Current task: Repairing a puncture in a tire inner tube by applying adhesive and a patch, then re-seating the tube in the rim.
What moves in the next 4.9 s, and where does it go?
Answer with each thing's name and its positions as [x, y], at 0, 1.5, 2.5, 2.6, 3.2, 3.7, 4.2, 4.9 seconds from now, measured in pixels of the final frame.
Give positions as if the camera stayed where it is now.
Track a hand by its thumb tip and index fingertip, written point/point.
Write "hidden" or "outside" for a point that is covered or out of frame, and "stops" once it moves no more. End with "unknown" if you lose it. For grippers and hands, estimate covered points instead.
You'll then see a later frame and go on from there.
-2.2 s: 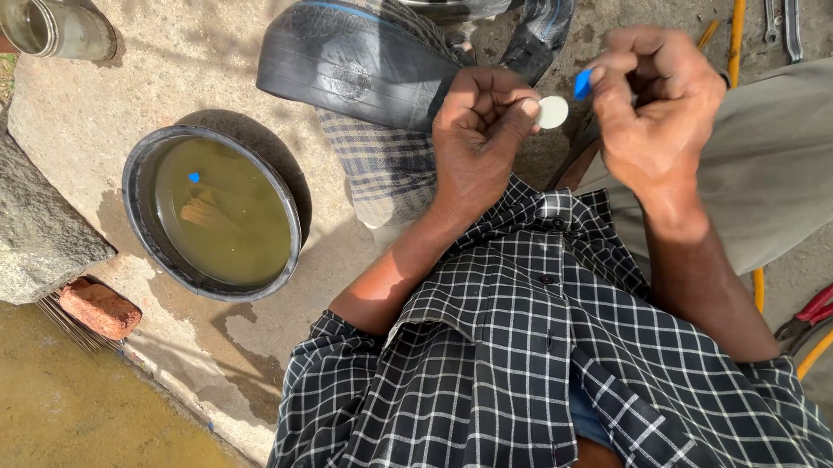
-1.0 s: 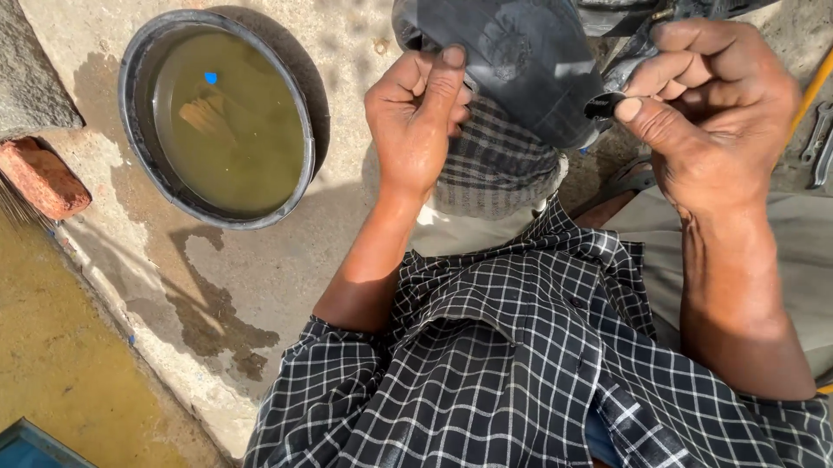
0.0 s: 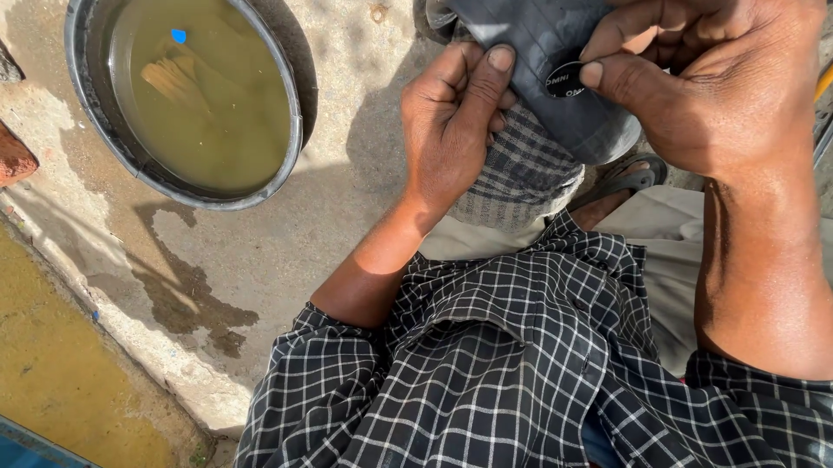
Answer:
round tire patch: [566, 79] [583, 70] [614, 62] [616, 61] [626, 52] [607, 65] [606, 76] hidden
black rubber inner tube: [560, 58] [546, 9] outside outside outside outside [560, 3] outside
left hand: [499, 60]/[506, 90] [551, 44]/[521, 87] [568, 13]/[542, 65] [562, 9]/[542, 64] [568, 0]/[536, 63] [570, 14]/[546, 67] [579, 12]/[543, 68] [531, 8]/[519, 71]
right hand: [614, 57]/[635, 50] [577, 51]/outside [580, 81]/outside [581, 63]/outside [587, 67]/outside [582, 82]/outside [598, 96]/outside [565, 59]/outside

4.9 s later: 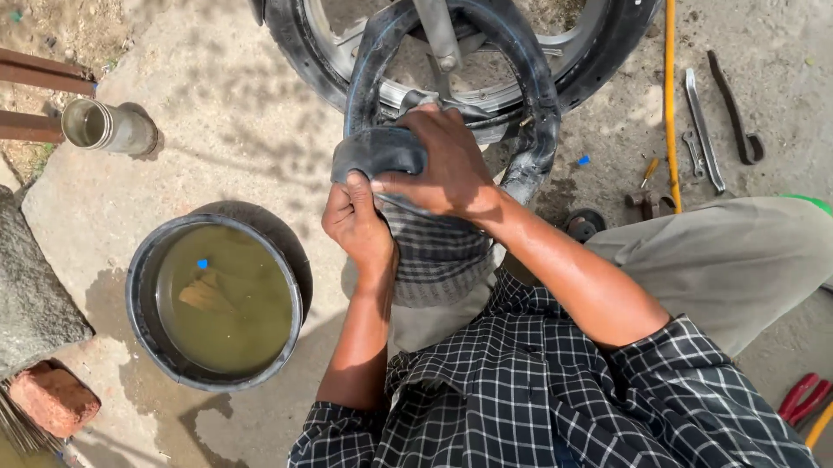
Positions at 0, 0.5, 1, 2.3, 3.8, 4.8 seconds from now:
black rubber inner tube: [380, 153] [371, 144] [383, 145] [411, 154] [406, 91] [441, 123]
left hand: [351, 175]/[368, 206] [360, 166]/[370, 197] [358, 166]/[371, 196] [366, 154]/[371, 186] [257, 105]/[257, 112] [367, 112]/[353, 105]
right hand: [380, 190]/[397, 128] [378, 173]/[396, 122] [381, 178]/[397, 117] [489, 160]/[482, 136] unknown

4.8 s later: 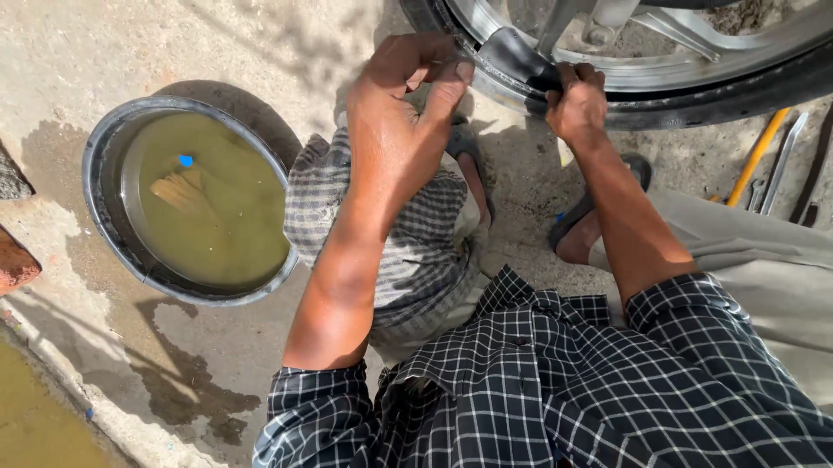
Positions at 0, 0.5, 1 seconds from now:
black rubber inner tube: [518, 58] [577, 81] [587, 150]
left hand: [471, 70]/[453, 49] [461, 65]/[448, 56] [506, 151]/[489, 114]
right hand: [554, 92]/[558, 65] [610, 66]/[611, 65] [485, 172]/[468, 161]

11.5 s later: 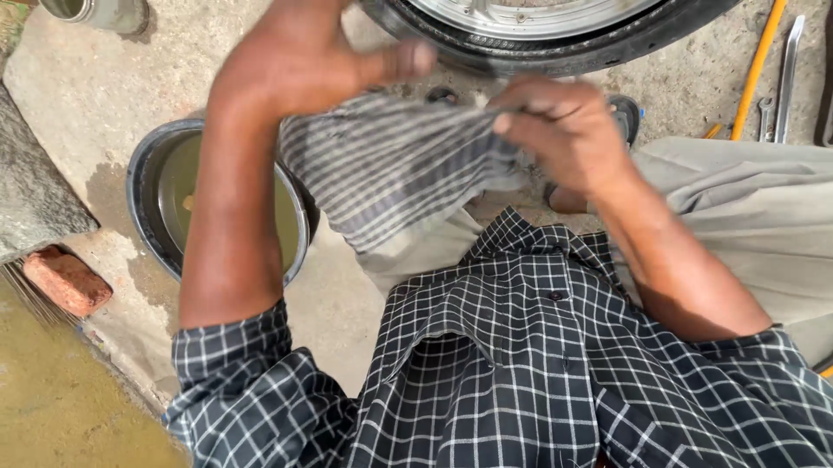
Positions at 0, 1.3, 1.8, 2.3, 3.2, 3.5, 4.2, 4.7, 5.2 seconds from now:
gray checked cloth: [397, 162] [513, 69] [535, 81] [502, 82] [472, 76] [541, 85] [533, 84] [452, 70] [485, 75]
motorcycle wheel with tire: [540, 23] [575, 27] [564, 35] [562, 38] [580, 44] [592, 48] [579, 49] [556, 44] [592, 51]
left hand: [416, 107]/[406, 2] [425, 57]/[382, 74] [431, 71]/[391, 74] [432, 69]/[388, 74] [398, 37]/[374, 44] [450, 68]/[407, 72] [412, 47]/[371, 72] [413, 52]/[373, 61] [425, 45]/[399, 52]
right hand: [503, 121]/[491, 111] [523, 101]/[517, 79] [520, 80]/[523, 78] [533, 116]/[520, 82] [492, 116]/[492, 91] [571, 111]/[575, 108] [549, 119]/[561, 105] [468, 113]/[462, 75] [507, 110]/[495, 84]

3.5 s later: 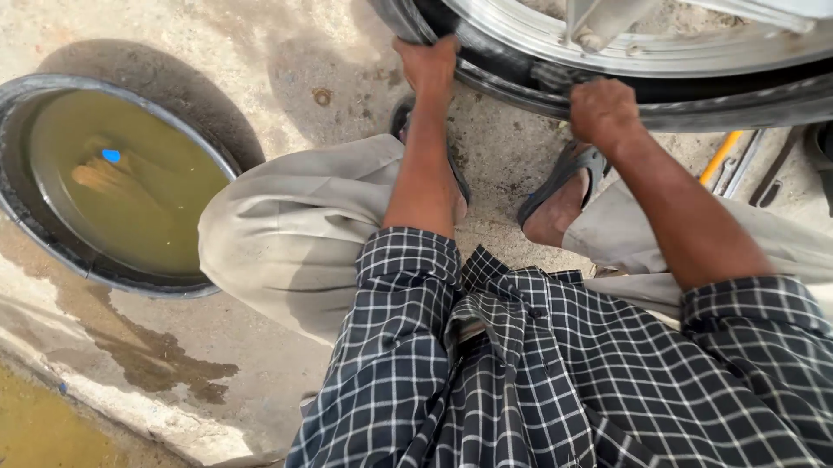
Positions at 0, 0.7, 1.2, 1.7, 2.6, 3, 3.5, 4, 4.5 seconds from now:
gray checked cloth: [556, 78] [547, 74] [455, 40] [493, 53] [485, 54] [497, 59] [499, 61] [501, 64] [523, 81]
motorcycle wheel with tire: [625, 52] [611, 51] [587, 39] [623, 55] [613, 64] [609, 63] [611, 61] [611, 71] [614, 74]
left hand: [456, 42]/[402, 35] [413, 9]/[357, 30] [414, 14]/[361, 16] [427, 4]/[393, 6] [408, 5]/[359, 19] [409, 11]/[378, 20] [509, 66]/[468, 82] [428, 19]/[392, 25] [454, 54]/[401, 51]
right hand: [583, 116]/[587, 110] [557, 119]/[572, 103] [468, 97]/[466, 46] [514, 101]/[503, 65] [495, 113]/[495, 64] [519, 107]/[511, 80] [619, 134]/[629, 120] [504, 111]/[507, 69] [541, 121]/[535, 99]

